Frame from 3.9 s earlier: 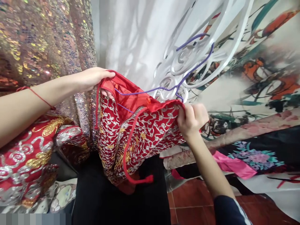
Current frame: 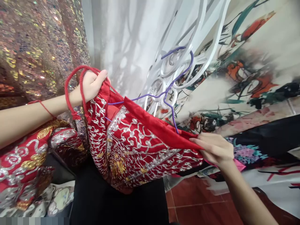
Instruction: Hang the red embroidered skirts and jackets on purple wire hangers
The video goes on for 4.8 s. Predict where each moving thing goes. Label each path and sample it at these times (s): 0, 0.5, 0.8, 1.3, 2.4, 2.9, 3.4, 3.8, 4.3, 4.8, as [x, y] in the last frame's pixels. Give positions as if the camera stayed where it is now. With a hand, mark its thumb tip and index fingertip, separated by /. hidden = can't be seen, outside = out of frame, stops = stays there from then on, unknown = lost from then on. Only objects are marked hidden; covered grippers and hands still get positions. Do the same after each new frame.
red embroidered skirt: [136, 142] [138, 136] [135, 139] [131, 139] [137, 134] [137, 132] [136, 130] [136, 129] stops
left hand: [110, 73]/[108, 90] [114, 84]/[121, 92] [111, 125]/[118, 103] [117, 102]/[106, 101] [120, 96]/[117, 100] [119, 96]/[117, 101] [121, 96]/[117, 100] [122, 96]/[116, 99] [121, 95]/[116, 97] [121, 94]/[114, 98]
right hand: [196, 143]/[187, 146] [194, 125]/[194, 123] [185, 127]/[187, 125] [176, 122]/[179, 122] [105, 137]/[106, 141] [105, 136]/[106, 139] [106, 139]/[104, 143] [105, 137]/[105, 143] [106, 138]/[104, 142] [103, 136]/[102, 142]

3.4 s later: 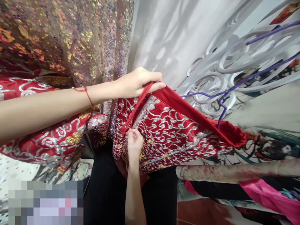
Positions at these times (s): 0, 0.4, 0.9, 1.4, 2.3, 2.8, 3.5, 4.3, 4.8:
red embroidered skirt: [166, 130] [168, 128] [168, 128] [168, 126] [174, 132] [188, 150] [198, 165] [178, 152] [176, 150]
left hand: [163, 87]/[154, 91] [165, 88]/[153, 90] [164, 86]/[153, 89] [164, 85]/[150, 88] [165, 87]/[152, 90] [181, 118]/[163, 120] [187, 123]/[170, 126] [133, 155]/[122, 140] [129, 151]/[131, 152]
right hand: [130, 130]/[127, 134] [130, 129]/[129, 134] [131, 129]/[128, 132] [131, 127]/[128, 132] [133, 128]/[131, 127] [146, 149]/[143, 156] [158, 162]/[154, 160] [142, 154]/[137, 155] [138, 157]/[134, 157]

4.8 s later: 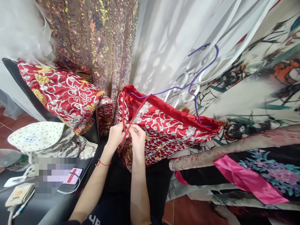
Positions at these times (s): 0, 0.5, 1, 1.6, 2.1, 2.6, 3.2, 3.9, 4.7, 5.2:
left hand: [125, 129]/[126, 129] [128, 132]/[131, 133] [131, 131]/[132, 133] [131, 91]/[127, 87] [131, 84]/[129, 91] [124, 86]/[126, 89] [129, 95]/[128, 99] [135, 118]/[127, 112] [132, 114]/[130, 117] [136, 117]/[134, 120]
right hand: [128, 124]/[127, 127] [135, 115]/[133, 116] [138, 112]/[135, 114] [201, 130]/[209, 121] [210, 122]/[202, 121] [211, 119]/[211, 116] [139, 111]/[142, 114] [136, 113]/[136, 118] [135, 111]/[133, 119] [146, 103]/[141, 111]

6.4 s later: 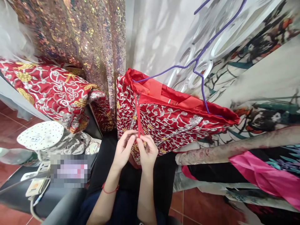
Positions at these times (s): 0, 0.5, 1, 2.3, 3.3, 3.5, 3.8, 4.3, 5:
red embroidered skirt: [164, 119] [165, 118] [165, 119] [163, 121] [156, 121] [162, 120] [161, 124] [154, 123] [154, 125]
left hand: [134, 136]/[137, 134] [129, 126]/[129, 124] [131, 115]/[129, 114] [127, 131]/[126, 129] [122, 101]/[121, 100] [131, 103]/[132, 98] [133, 102]/[135, 101] [124, 82]/[125, 85] [123, 87]/[127, 87]
right hand: [138, 139]/[135, 138] [143, 140]/[144, 132] [129, 145]/[126, 146] [144, 127]/[139, 123] [158, 113]/[158, 112] [144, 112]/[145, 105] [133, 107]/[133, 109] [156, 90]/[152, 93] [143, 108]/[140, 112]

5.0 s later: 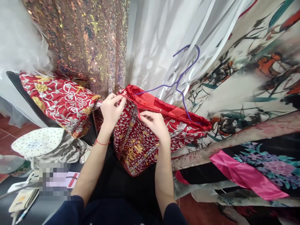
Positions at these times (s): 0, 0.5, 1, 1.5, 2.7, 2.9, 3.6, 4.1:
left hand: [125, 99]/[128, 99] [139, 114]/[137, 114] [138, 112]/[136, 113] [127, 94]/[126, 95] [125, 86]/[125, 87] [123, 81]/[120, 83] [126, 92]/[120, 101] [128, 96]/[128, 98]
right hand: [140, 116]/[138, 119] [142, 110]/[136, 107] [139, 108]/[136, 107] [155, 104]/[152, 104] [212, 132]/[209, 132] [218, 139]/[213, 137] [194, 117]/[199, 110] [138, 107]/[139, 106]

